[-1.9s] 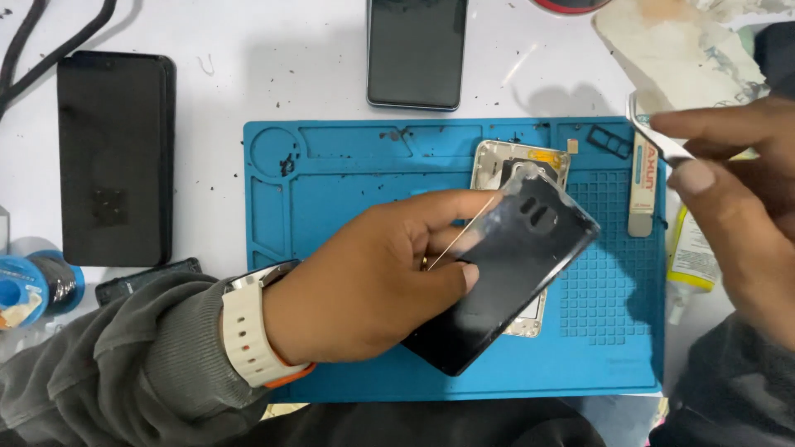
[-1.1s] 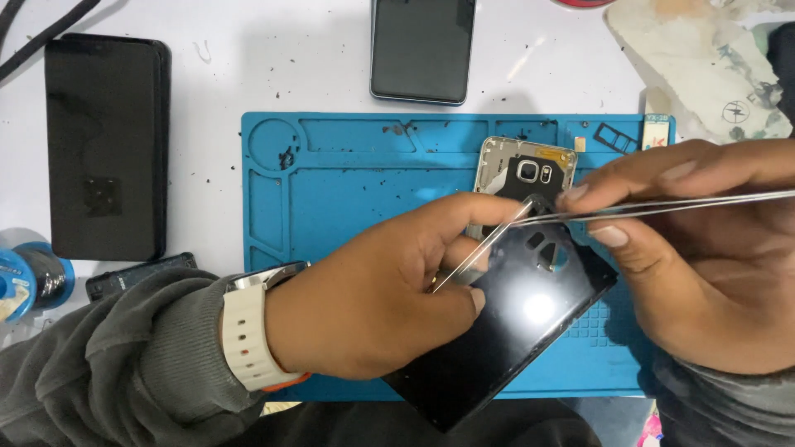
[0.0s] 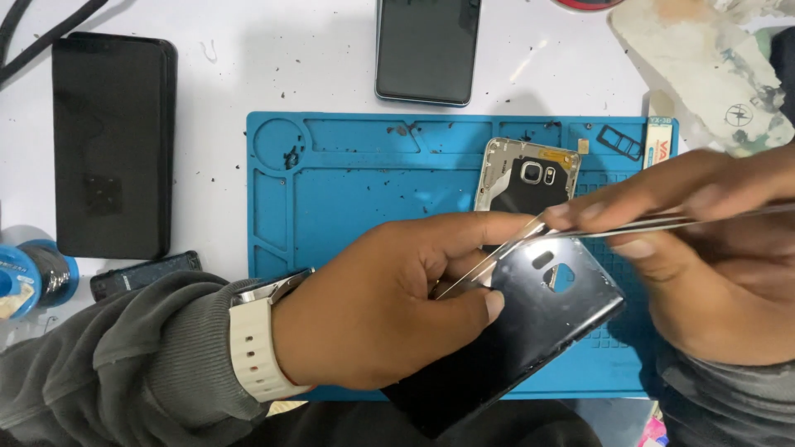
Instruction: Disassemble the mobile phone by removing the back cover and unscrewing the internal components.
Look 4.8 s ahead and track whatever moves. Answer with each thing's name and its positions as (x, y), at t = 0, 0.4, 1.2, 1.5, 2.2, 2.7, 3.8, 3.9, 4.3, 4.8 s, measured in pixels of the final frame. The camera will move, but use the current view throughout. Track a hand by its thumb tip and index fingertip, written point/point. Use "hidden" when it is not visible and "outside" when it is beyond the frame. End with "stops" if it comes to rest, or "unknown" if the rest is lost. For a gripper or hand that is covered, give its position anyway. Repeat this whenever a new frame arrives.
black phone back cover: (509, 329) (500, 326) (495, 345) (490, 347) (497, 347) (495, 348) (493, 308) (493, 308) (491, 303) (489, 301)
curved metal tweezers: (677, 221) (666, 241) (649, 240) (646, 242) (644, 236) (635, 242) (636, 258) (632, 255) (629, 262) (625, 265)
left hand: (496, 294)/(554, 226) (492, 291)/(553, 212) (491, 296)/(550, 221) (489, 298)/(547, 222) (495, 301)/(555, 219) (491, 305)/(547, 209) (497, 275)/(512, 209) (498, 273)/(513, 210) (496, 270)/(513, 210) (496, 268)/(512, 202)
right hand: (634, 213)/(630, 217) (647, 250)/(680, 232) (634, 244)/(610, 229) (630, 246)/(557, 241) (611, 228)/(590, 226) (603, 241)/(606, 222) (561, 245)/(568, 249) (561, 240)/(583, 241) (570, 260)/(618, 246) (568, 249)/(611, 249)

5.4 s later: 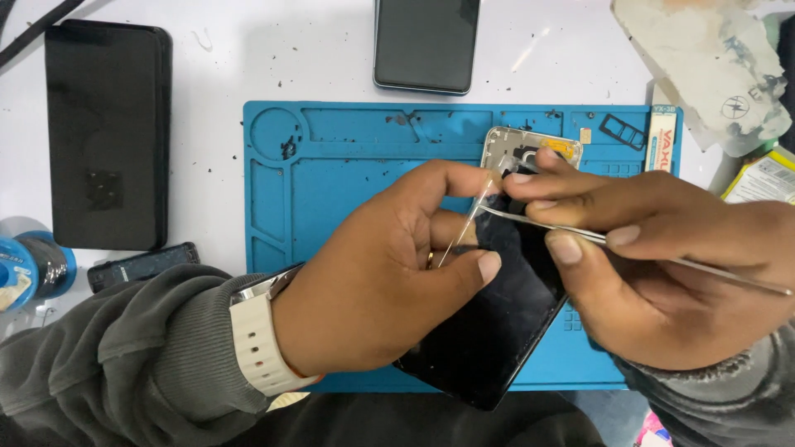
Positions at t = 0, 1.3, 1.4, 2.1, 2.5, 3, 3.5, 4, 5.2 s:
black phone back cover: (489, 292) (491, 280) (491, 278) (494, 280) (495, 283) (495, 286) (497, 293) (499, 293) (476, 261)
curved metal tweezers: (631, 247) (602, 262) (614, 253) (635, 229) (636, 235) (636, 237) (631, 249) (638, 246) (712, 134)
left hand: (496, 255)/(508, 196) (494, 252)/(506, 189) (492, 252)/(504, 189) (494, 248)/(505, 190) (495, 254)/(500, 195) (498, 260)/(504, 207) (497, 264)/(502, 212) (498, 265)/(497, 208) (450, 230)/(448, 170)
right hand: (575, 246)/(616, 233) (557, 273)/(594, 252) (563, 265)/(598, 244) (567, 226)/(623, 222) (583, 243)/(633, 225) (582, 232)/(643, 234) (577, 256)/(621, 244) (584, 260)/(627, 241) (710, 125)/(675, 108)

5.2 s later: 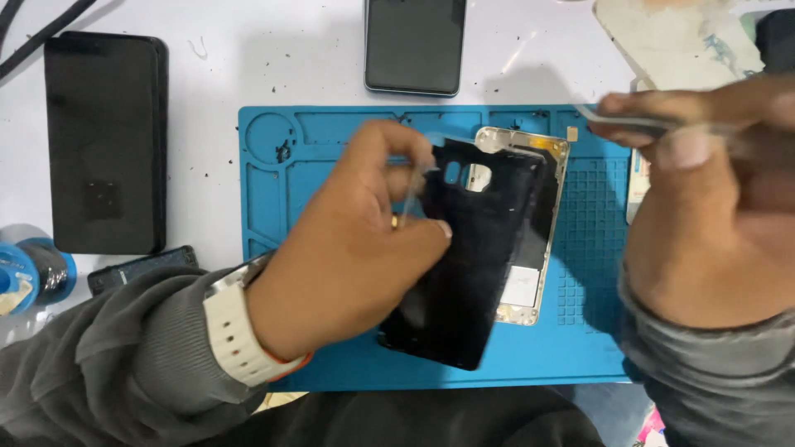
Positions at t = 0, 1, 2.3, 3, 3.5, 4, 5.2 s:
black phone back cover: (462, 255) (403, 267) (426, 293) stops
curved metal tweezers: (683, 124) hidden (698, 136) (698, 136) (698, 136) hidden hidden
opened gold-framed phone: (537, 230) (537, 230) (521, 248) (515, 253) (524, 256) (525, 261) (520, 268)
black and yellow screwdriver: hidden hidden (769, 174) (733, 165) (735, 139) (740, 49) (583, 163)
stained white paper: (677, 50) (677, 50) (677, 50) (677, 50) (672, 58) (665, 71) (681, 95)
left hand: (436, 225)/(433, 167) (398, 160)/(398, 161) (458, 328)/(489, 265) (476, 322)/(488, 195) (477, 304)/(492, 198) (487, 302)/(490, 216) (482, 190)/(475, 209)
right hand: (681, 116)/(649, 101) (729, 90)/(764, 66) unknown

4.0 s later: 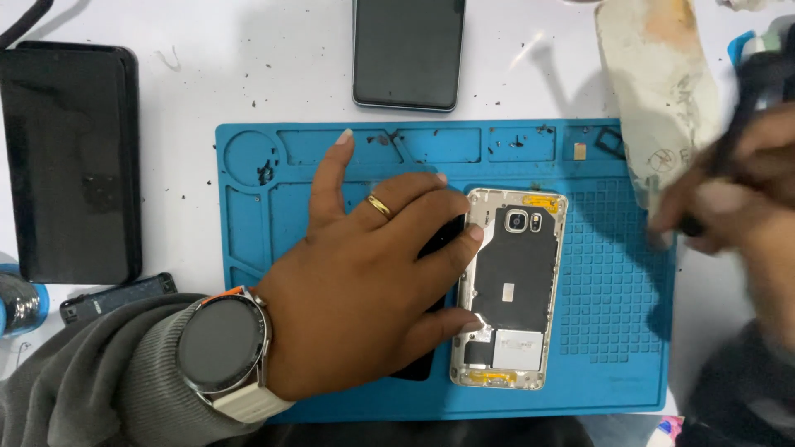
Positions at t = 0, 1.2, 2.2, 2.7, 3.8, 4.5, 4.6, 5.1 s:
black and yellow screwdriver: hidden (556, 221) (567, 216) (562, 214) (557, 226) (552, 236) (543, 242) (537, 268)
stained white paper: (662, 93) (691, 119) stops
left hand: (471, 326)/(474, 239) (467, 208)/(458, 230) (462, 203)/(452, 234) (454, 195)/(453, 208) (426, 185)/(427, 219) (429, 190)/(422, 221) (423, 185)/(418, 223) (422, 194)/(418, 224)
right hand: (676, 179)/(696, 147) (539, 230)/(555, 214) (539, 221)/(557, 211) (536, 216)/(552, 204) (533, 213)/(550, 204) stops

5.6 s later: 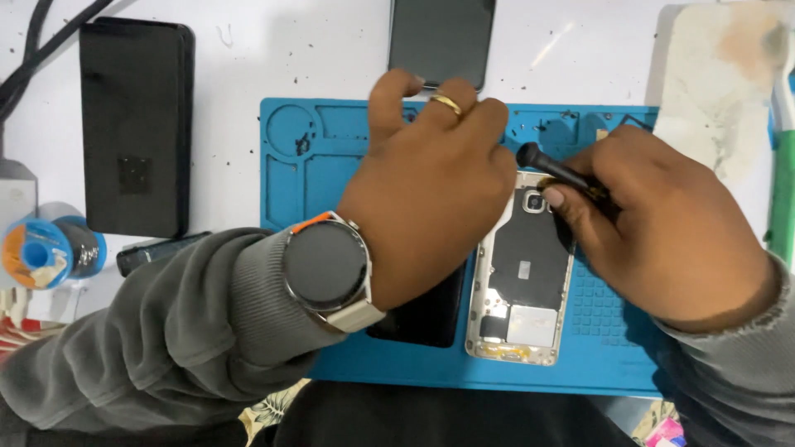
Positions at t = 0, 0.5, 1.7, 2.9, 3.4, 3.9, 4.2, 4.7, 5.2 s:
black and yellow screwdriver: (574, 178) (587, 191) (583, 191) (766, 142) (754, 167) (737, 167) (731, 178) (699, 195) (682, 222)
left hand: (450, 163)/(459, 199) (516, 157)/(493, 207) (503, 164)/(483, 204) (414, 96)/(382, 121) (496, 223)/(534, 202) (523, 281)/(560, 209) (516, 281)/(569, 207) (463, 145)/(488, 122) (435, 126)/(474, 137)
right hand: (558, 195)/(581, 190) (576, 208)/(593, 195) (573, 212)/(594, 196) (744, 131)/(703, 109) (706, 172)/(672, 155) (687, 158)/(661, 154) (685, 169)/(648, 167) (650, 202)/(626, 187) (602, 238)/(649, 188)

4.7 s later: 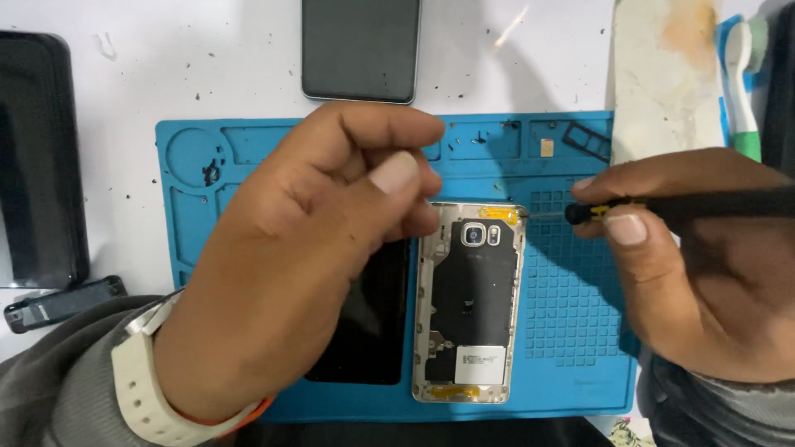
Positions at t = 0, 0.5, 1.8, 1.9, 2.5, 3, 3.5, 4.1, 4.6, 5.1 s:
black and yellow screwdriver: (677, 207) (658, 236) (674, 209) (674, 200) (572, 218) (571, 221) (596, 224) (604, 228) stops
left hand: (400, 168)/(435, 132) (373, 139)/(425, 146) (370, 133)/(426, 141) (371, 133)/(424, 142) (376, 132)/(426, 143) (381, 136)/(429, 145) (387, 135)/(430, 144) (387, 138)/(431, 151) (391, 135)/(435, 149) (394, 134)/(436, 148)
right hand: (623, 217)/(598, 194) (573, 252)/(623, 196) (610, 215)/(587, 191) (618, 206)/(579, 190) (548, 258)/(586, 196) (545, 278)/(581, 199) (570, 270)/(617, 198) (577, 272)/(626, 223) (596, 266)/(636, 228) (621, 263)/(603, 198)

